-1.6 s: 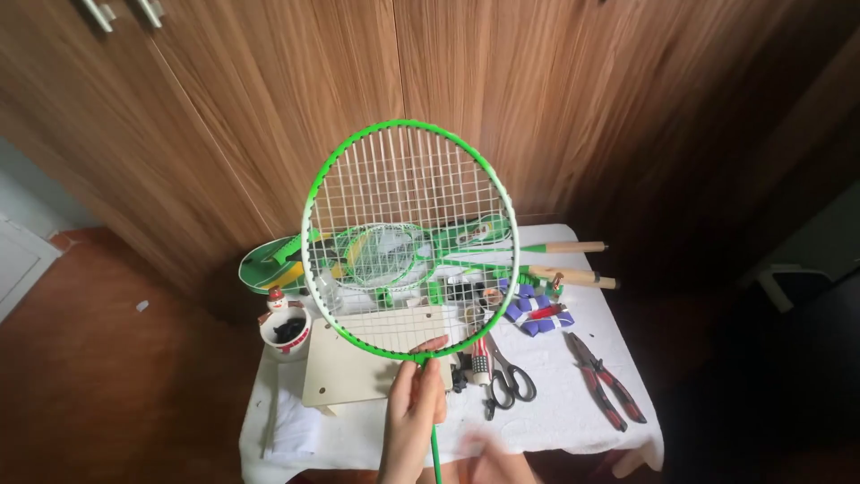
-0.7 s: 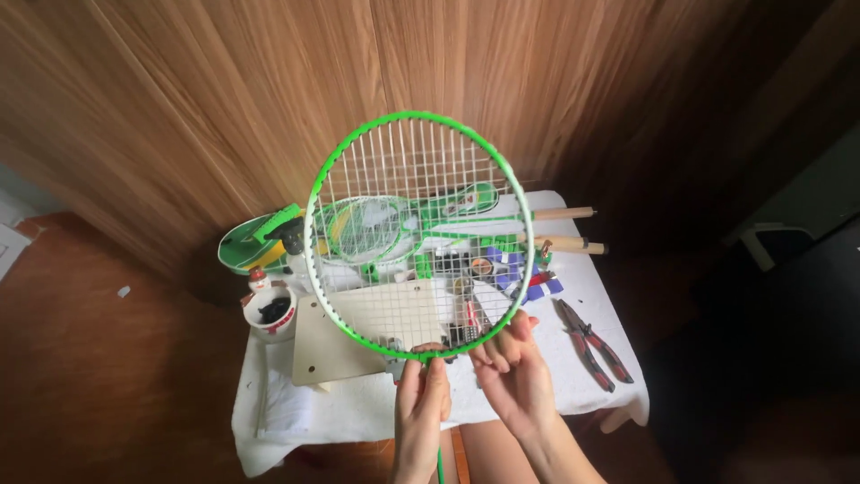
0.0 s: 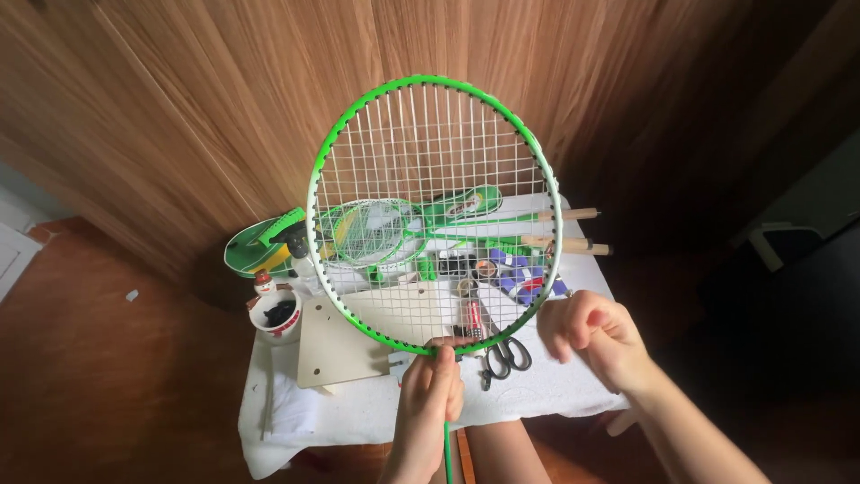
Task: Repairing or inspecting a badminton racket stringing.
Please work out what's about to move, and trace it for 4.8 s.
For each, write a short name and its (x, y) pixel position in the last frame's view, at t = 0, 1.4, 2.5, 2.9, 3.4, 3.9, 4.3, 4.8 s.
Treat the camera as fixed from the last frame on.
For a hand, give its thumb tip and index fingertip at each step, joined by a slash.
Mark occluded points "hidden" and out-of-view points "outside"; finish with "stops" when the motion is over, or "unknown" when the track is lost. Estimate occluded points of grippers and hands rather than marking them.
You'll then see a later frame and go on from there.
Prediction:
green and white badminton racket: (434, 218) (439, 214) (459, 222) (443, 223) (443, 221) (440, 222) (442, 226) (449, 223)
left hand: (447, 345)/(473, 346) (433, 299)/(449, 329) (475, 322)/(472, 301) stops
right hand: (592, 314)/(591, 341) (503, 333)/(500, 304) (517, 307)/(512, 305) (493, 323)/(495, 313) (494, 321)/(496, 314) (494, 318)/(497, 311) (496, 321)/(492, 314) (496, 324)/(494, 318)

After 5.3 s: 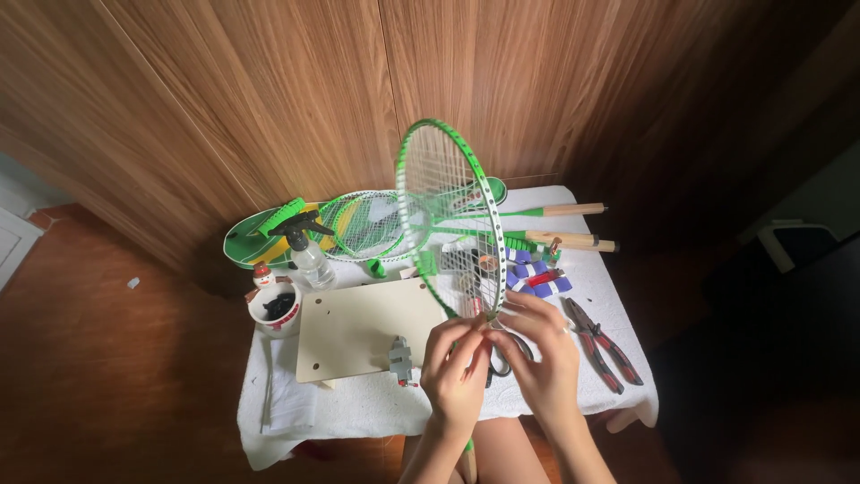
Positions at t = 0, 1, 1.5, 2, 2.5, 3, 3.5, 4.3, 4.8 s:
green and white badminton racket: (450, 225) (458, 226) (454, 227) (456, 228) (466, 228) (465, 228) (466, 226) (467, 227) (460, 228)
left hand: (481, 334)/(481, 319) (482, 332)/(483, 317) (485, 332)/(481, 323) (494, 333)/(484, 331) stops
right hand: (494, 335)/(508, 311) (515, 312)/(514, 324) (540, 302)/(531, 303) (514, 325)/(516, 325) (520, 312)/(522, 308) (520, 335)/(522, 324) (517, 330)/(521, 320) stops

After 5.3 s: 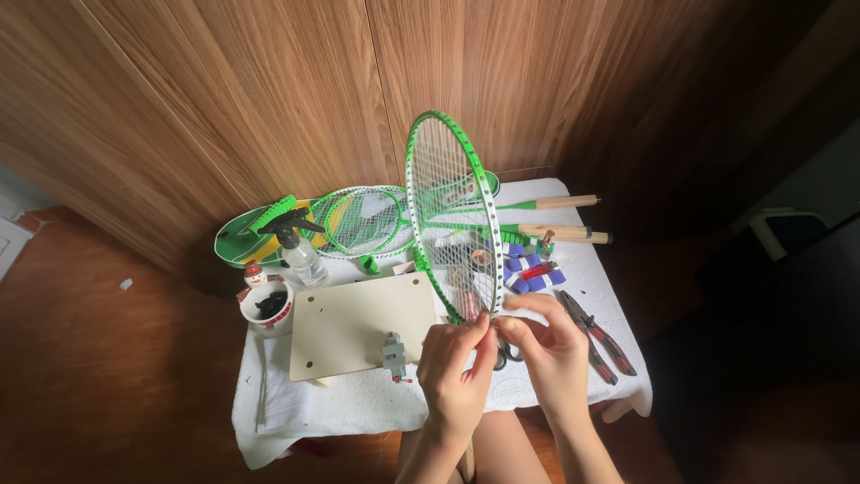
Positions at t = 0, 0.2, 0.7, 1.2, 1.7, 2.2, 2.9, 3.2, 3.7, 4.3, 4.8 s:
green and white badminton racket: (454, 222) (458, 223) (479, 223) stops
left hand: (490, 330)/(485, 314) (491, 329)/(484, 317) (507, 332)/(498, 337) (520, 335)/(504, 329) (511, 331)/(494, 334) (507, 337)/(496, 329) (511, 341)/(502, 332) (513, 337)/(502, 338) stops
right hand: (506, 322)/(504, 310) (510, 321)/(508, 315) (520, 330)/(514, 314) (556, 306)/(546, 311) (521, 326)/(524, 319) (526, 324)/(524, 314) (527, 329)/(535, 320) (526, 330)/(532, 317) (529, 331)/(533, 317) (540, 335)/(540, 320) (527, 332)/(531, 323)

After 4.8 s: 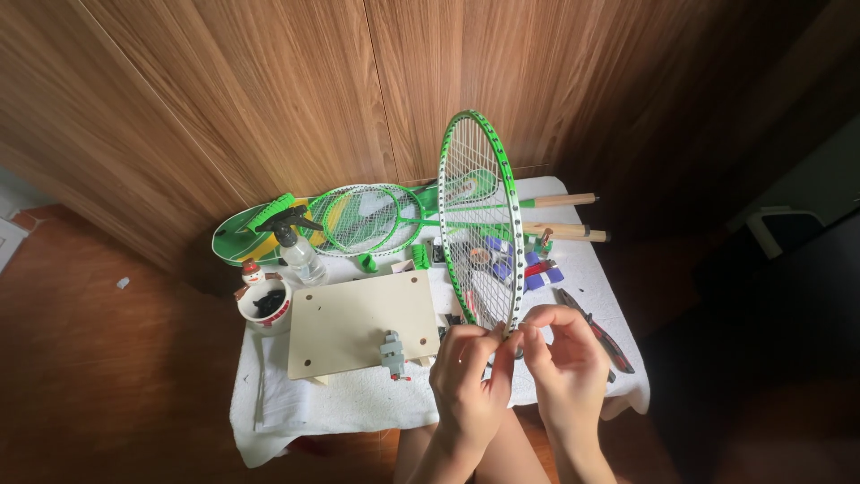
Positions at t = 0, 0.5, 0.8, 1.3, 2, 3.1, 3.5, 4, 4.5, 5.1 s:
green and white badminton racket: (481, 223) (478, 223) (480, 222) (461, 217) (465, 217) (465, 215) (452, 215) (457, 215) (429, 230) (417, 244)
left hand: (515, 335)/(500, 337) (510, 336)/(496, 339) (501, 331)/(488, 342) (498, 318)/(486, 328) (497, 314)/(486, 315) (495, 314)/(482, 319) (480, 307)/(463, 310) (492, 315)/(476, 320) (479, 338)/(420, 336) (446, 349)/(462, 357)
right hand: (526, 331)/(530, 322) (521, 332)/(528, 321) (515, 329)/(520, 318) (527, 302)/(511, 292) (525, 308)/(501, 281) (499, 312)/(496, 296) (547, 274)/(547, 270) (500, 297)/(498, 289) (529, 280)/(514, 285) (547, 292)/(534, 287)

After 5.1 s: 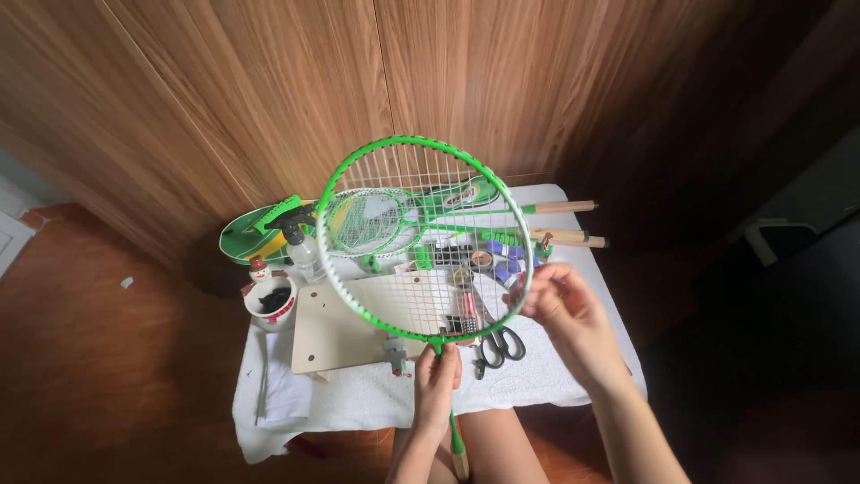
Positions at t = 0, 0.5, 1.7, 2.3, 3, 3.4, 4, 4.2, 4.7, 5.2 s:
green and white badminton racket: (425, 239) (437, 259) (422, 247) (426, 249) (427, 251) (433, 253) (445, 253) (411, 254) (395, 257) (400, 259)
red and black pliers: (622, 346) (622, 346) (622, 346) (622, 346) (622, 346) (622, 346) (622, 346) (622, 346) (598, 327) (578, 320)
left hand: (450, 342)/(466, 350) (468, 356)/(487, 354) (443, 340)/(453, 339) (442, 342)/(454, 342) (443, 344)/(450, 356) (453, 348)/(466, 344) (464, 349)/(474, 346) (450, 340)/(461, 334) (440, 342)/(456, 337) (449, 339)/(462, 333)
right hand: (549, 285)/(537, 280) (540, 290)/(545, 266) (530, 307)/(528, 293) (538, 303)/(533, 287) (533, 304)/(528, 300) (554, 296)/(550, 291) (561, 289)/(557, 289) (607, 283)/(604, 276) (585, 347)/(605, 337) (594, 347)/(563, 345)

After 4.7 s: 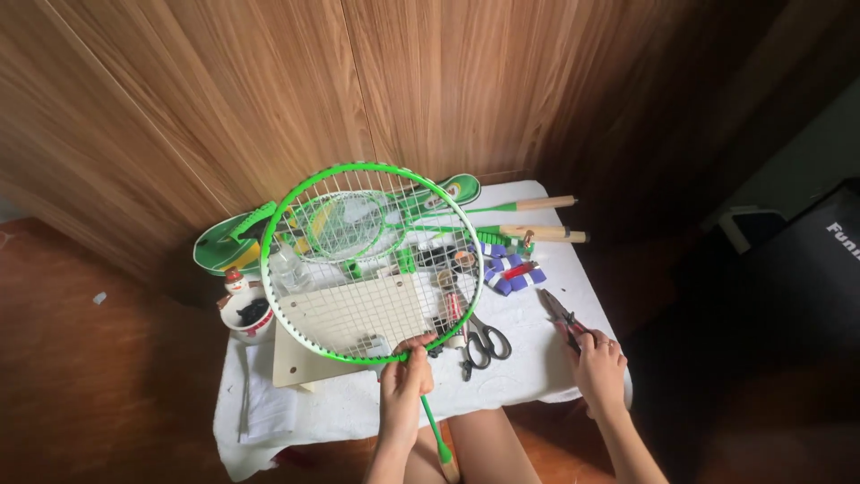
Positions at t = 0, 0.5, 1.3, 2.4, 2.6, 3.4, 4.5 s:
green and white badminton racket: (372, 265) (378, 266) (383, 269) (402, 259) (408, 263) (413, 266) (368, 279)
red and black pliers: (572, 327) (545, 326) (528, 322) (531, 328) (531, 325) (530, 325) (567, 320)
left hand: (420, 348)/(436, 342) (428, 345)/(441, 338) (433, 345)/(444, 337) (449, 334)/(465, 324) (450, 335)/(466, 326) (456, 339)/(471, 326) (438, 346)/(448, 329)
right hand: (565, 346)/(584, 335) (571, 347)/(541, 346) (554, 352)/(537, 365) (547, 358)/(528, 353) (548, 359)/(532, 350) (548, 349)/(524, 351) (484, 342)/(500, 332)

